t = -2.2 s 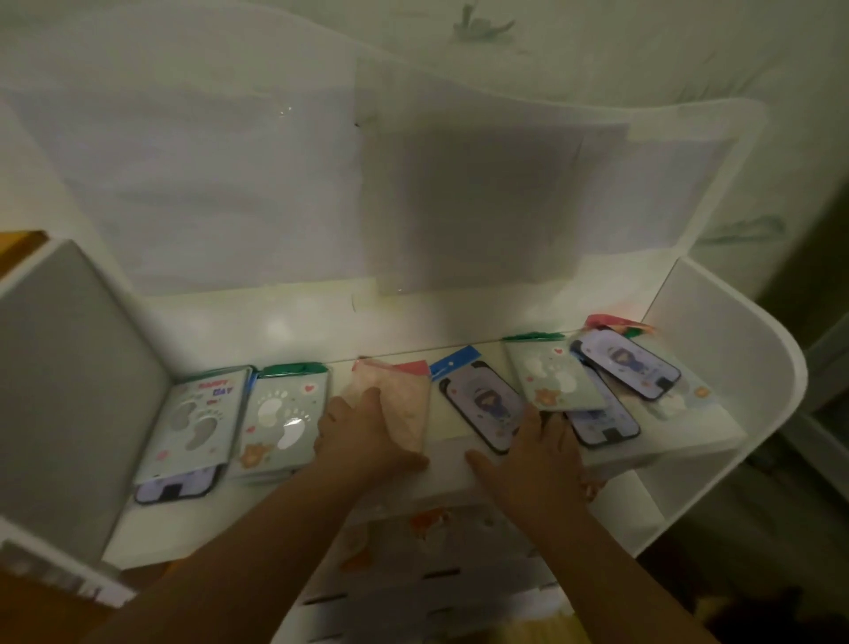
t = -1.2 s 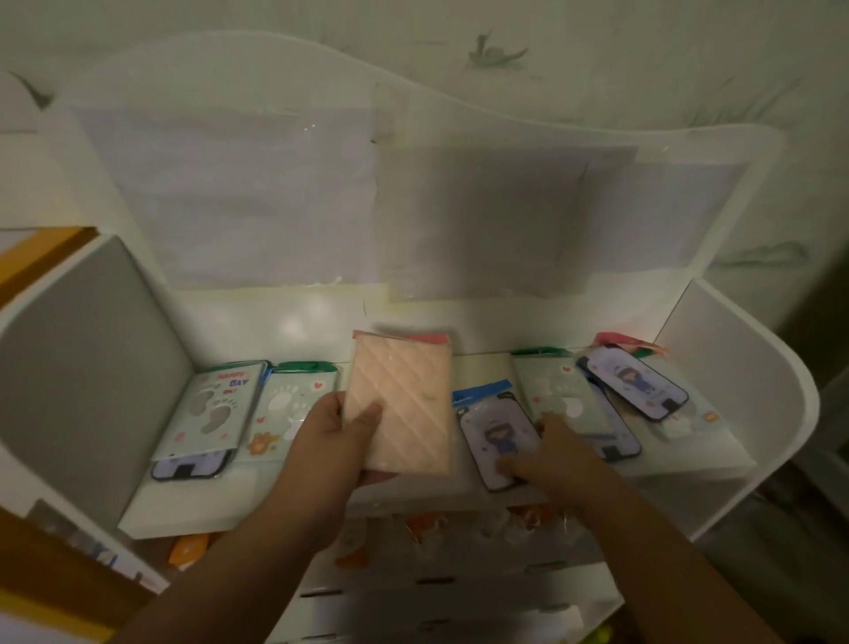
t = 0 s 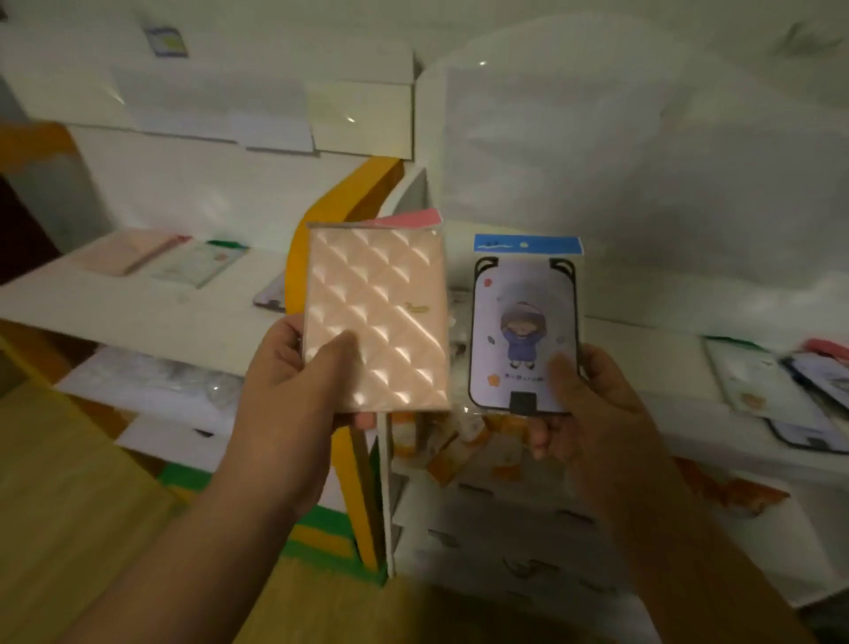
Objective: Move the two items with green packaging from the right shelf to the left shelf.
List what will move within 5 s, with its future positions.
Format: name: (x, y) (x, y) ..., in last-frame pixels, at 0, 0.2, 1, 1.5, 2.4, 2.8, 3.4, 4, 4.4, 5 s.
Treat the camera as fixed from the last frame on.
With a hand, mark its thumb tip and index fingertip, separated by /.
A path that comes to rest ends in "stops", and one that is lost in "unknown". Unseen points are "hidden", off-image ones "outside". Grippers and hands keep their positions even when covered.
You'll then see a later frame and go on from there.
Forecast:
pink quilted packaged mirror: (378, 316) (129, 373) outside (9, 253) (84, 222) stops
blue-topped cartoon girl mirror: (524, 329) (380, 352) (153, 325) (177, 260) (175, 247) (166, 248) (167, 250) (204, 255) (274, 266) (292, 285)
left hand: (348, 339)/(352, 328) (160, 388)/(172, 372) outside (16, 275)/(28, 276) (92, 230)/(101, 230) (96, 232)/(103, 219) (133, 255)/(125, 237) (139, 249)/(131, 224) (186, 283)/(208, 261) (191, 275)/(226, 261)
right hand: (553, 359)/(537, 357) (404, 404)/(389, 387) (157, 346)/(154, 346) (184, 269)/(178, 270) (176, 255)/(175, 262) (165, 256)/(165, 263) (167, 258)/(168, 261) (204, 265)/(206, 268) (279, 269)/(279, 278) (300, 284)/(303, 303)

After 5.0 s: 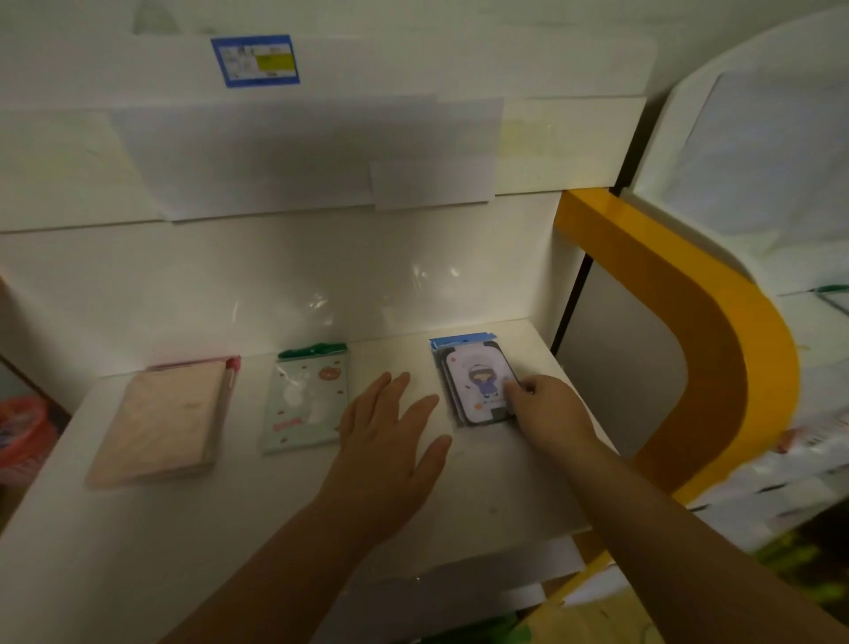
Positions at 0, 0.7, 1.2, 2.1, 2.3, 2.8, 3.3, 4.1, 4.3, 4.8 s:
green footprint mirror with heart and bear: hidden hidden (714, 342) (714, 342) (714, 342) (714, 342) (724, 335) (824, 309) outside outside
left hand: (443, 435)/(434, 387) (450, 415)/(441, 362) outside outside outside/(845, 345) (796, 374)/(739, 330) (779, 364)/(744, 333) outside/(842, 304) outside outside
right hand: (511, 376)/(508, 398) (530, 416)/(533, 386) outside outside outside outside outside outside outside outside

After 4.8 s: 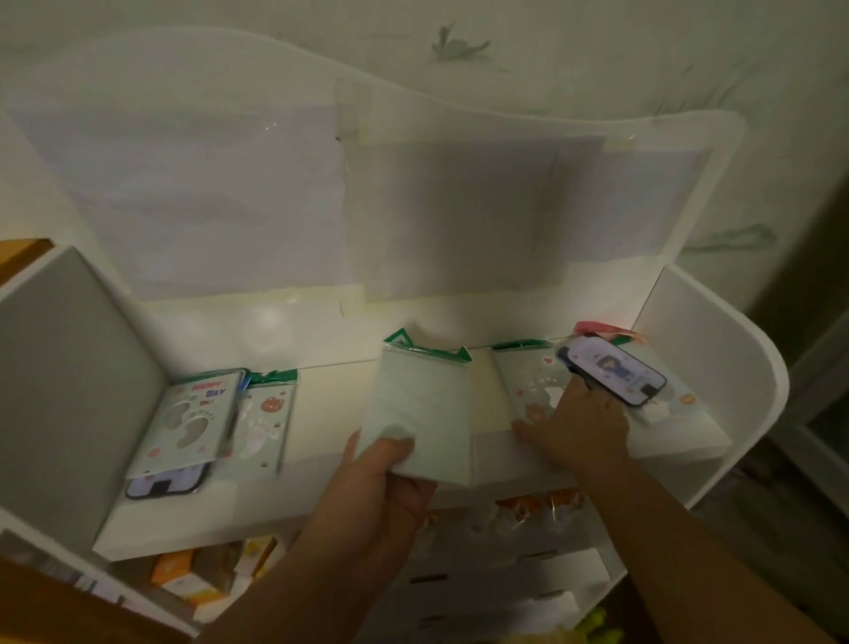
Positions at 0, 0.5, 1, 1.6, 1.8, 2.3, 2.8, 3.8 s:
green footprint mirror with heart and bear: (419, 412) (420, 436) (428, 444) (252, 467) (5, 554) hidden outside outside
green footprint mirror with heart and bear: (536, 381) (540, 388) (522, 386) (423, 410) (343, 428) outside outside outside
left hand: (417, 440)/(417, 406) (417, 450)/(439, 431) (397, 457)/(462, 454) (279, 570)/(329, 517) outside/(129, 559) unknown
right hand: (511, 420)/(578, 380) (529, 401)/(568, 401) (539, 391)/(545, 384) (441, 420)/(447, 411) (352, 451)/(359, 440) outside outside outside

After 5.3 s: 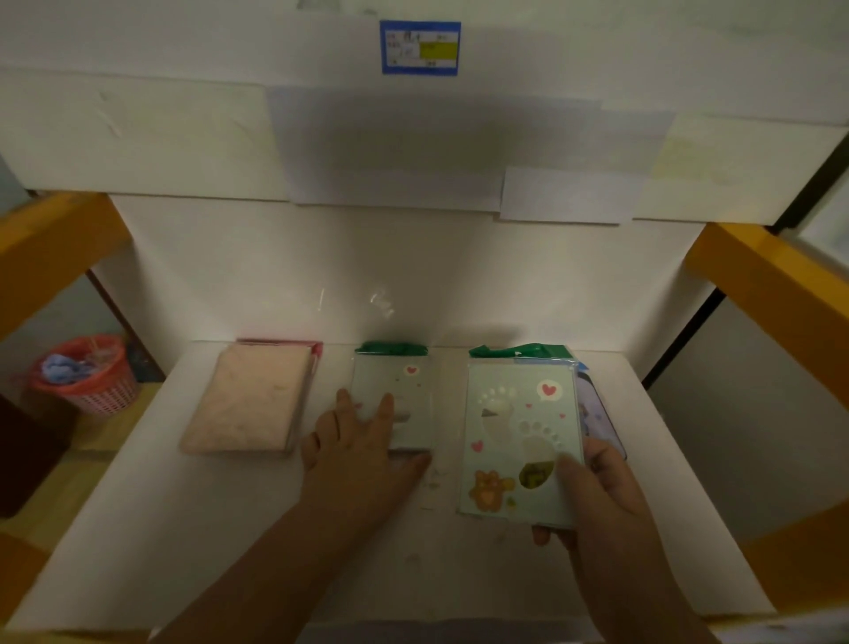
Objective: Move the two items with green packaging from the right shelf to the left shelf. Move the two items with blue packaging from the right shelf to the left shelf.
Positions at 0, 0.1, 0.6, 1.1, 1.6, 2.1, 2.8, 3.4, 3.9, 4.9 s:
green footprint mirror with heart and bear: (520, 438) (522, 438) (467, 422) (397, 391) (391, 396) (386, 396) (391, 390) stops
left hand: (429, 448)/(388, 385) (428, 448)/(388, 385) (376, 448)/(366, 382) (310, 445)/(311, 375) (308, 447)/(312, 380) (311, 452)/(314, 384) (428, 454)/(419, 379) outside outside outside/(796, 413)
right hand: (556, 463)/(544, 453) (559, 461)/(546, 449) (500, 436)/(490, 430) (420, 395)/(419, 398) (410, 401)/(431, 393) (365, 450)/(401, 404) (471, 498)/(519, 413) outside outside outside

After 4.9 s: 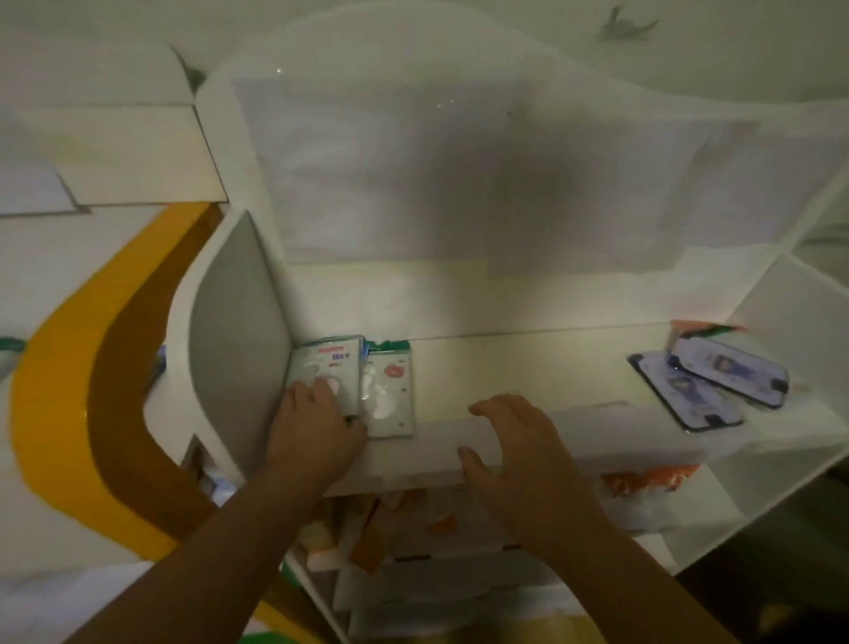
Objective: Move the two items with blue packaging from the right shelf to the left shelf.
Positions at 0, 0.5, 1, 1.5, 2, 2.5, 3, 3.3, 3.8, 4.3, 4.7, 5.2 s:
green HAPPY DAY footprint mirror: (325, 374) (331, 360) (326, 381) (329, 388) (322, 393) (372, 390) (384, 401) (302, 415) outside outside outside outside
green BEAR footprint mirror: (387, 390) (387, 390) (380, 387) (373, 397) (369, 386) (453, 358) (489, 403) (436, 400) (73, 574) outside outside outside
left hand: (358, 417)/(319, 376) (329, 400)/(315, 349) (304, 488)/(302, 402) (303, 451)/(310, 401) (296, 463)/(308, 415) (358, 457)/(359, 412) (398, 468)/(395, 412) (317, 487)/(319, 428) outside outside outside outside
right hand: (459, 446)/(465, 404) (449, 439)/(448, 399) (369, 415)/(384, 399) (359, 397)/(357, 401) (359, 390)/(349, 391) (471, 366)/(467, 361) (519, 414)/(509, 416) (472, 417)/(457, 419) outside outside outside outside

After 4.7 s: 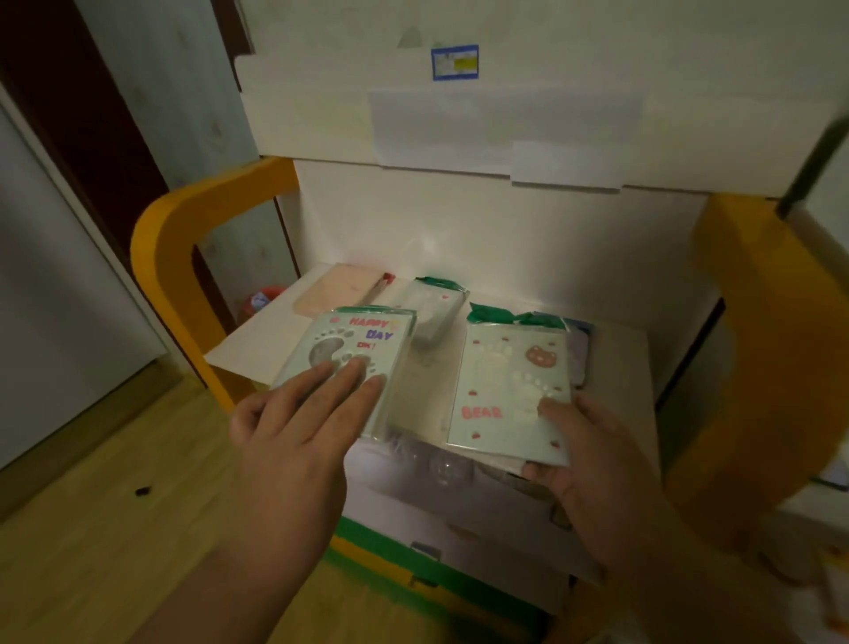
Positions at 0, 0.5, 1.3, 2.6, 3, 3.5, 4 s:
green HAPPY DAY footprint mirror: (345, 368) (374, 292) (415, 301) hidden hidden hidden hidden
green BEAR footprint mirror: (512, 385) (478, 326) (480, 312) (422, 303) (416, 306) (410, 304) (410, 304)
left hand: (318, 431)/(370, 372) (347, 337)/(380, 303) (416, 341)/(428, 322) (316, 312)/(332, 291) (315, 309)/(331, 290) (365, 309)/(381, 276) (539, 390)/(559, 317)
right hand: (534, 405)/(534, 393) (493, 338)/(489, 326) (493, 330)/(488, 320) (433, 300)/(450, 300) (428, 305)/(453, 306) (437, 331)/(454, 312) (676, 457)/(730, 405)

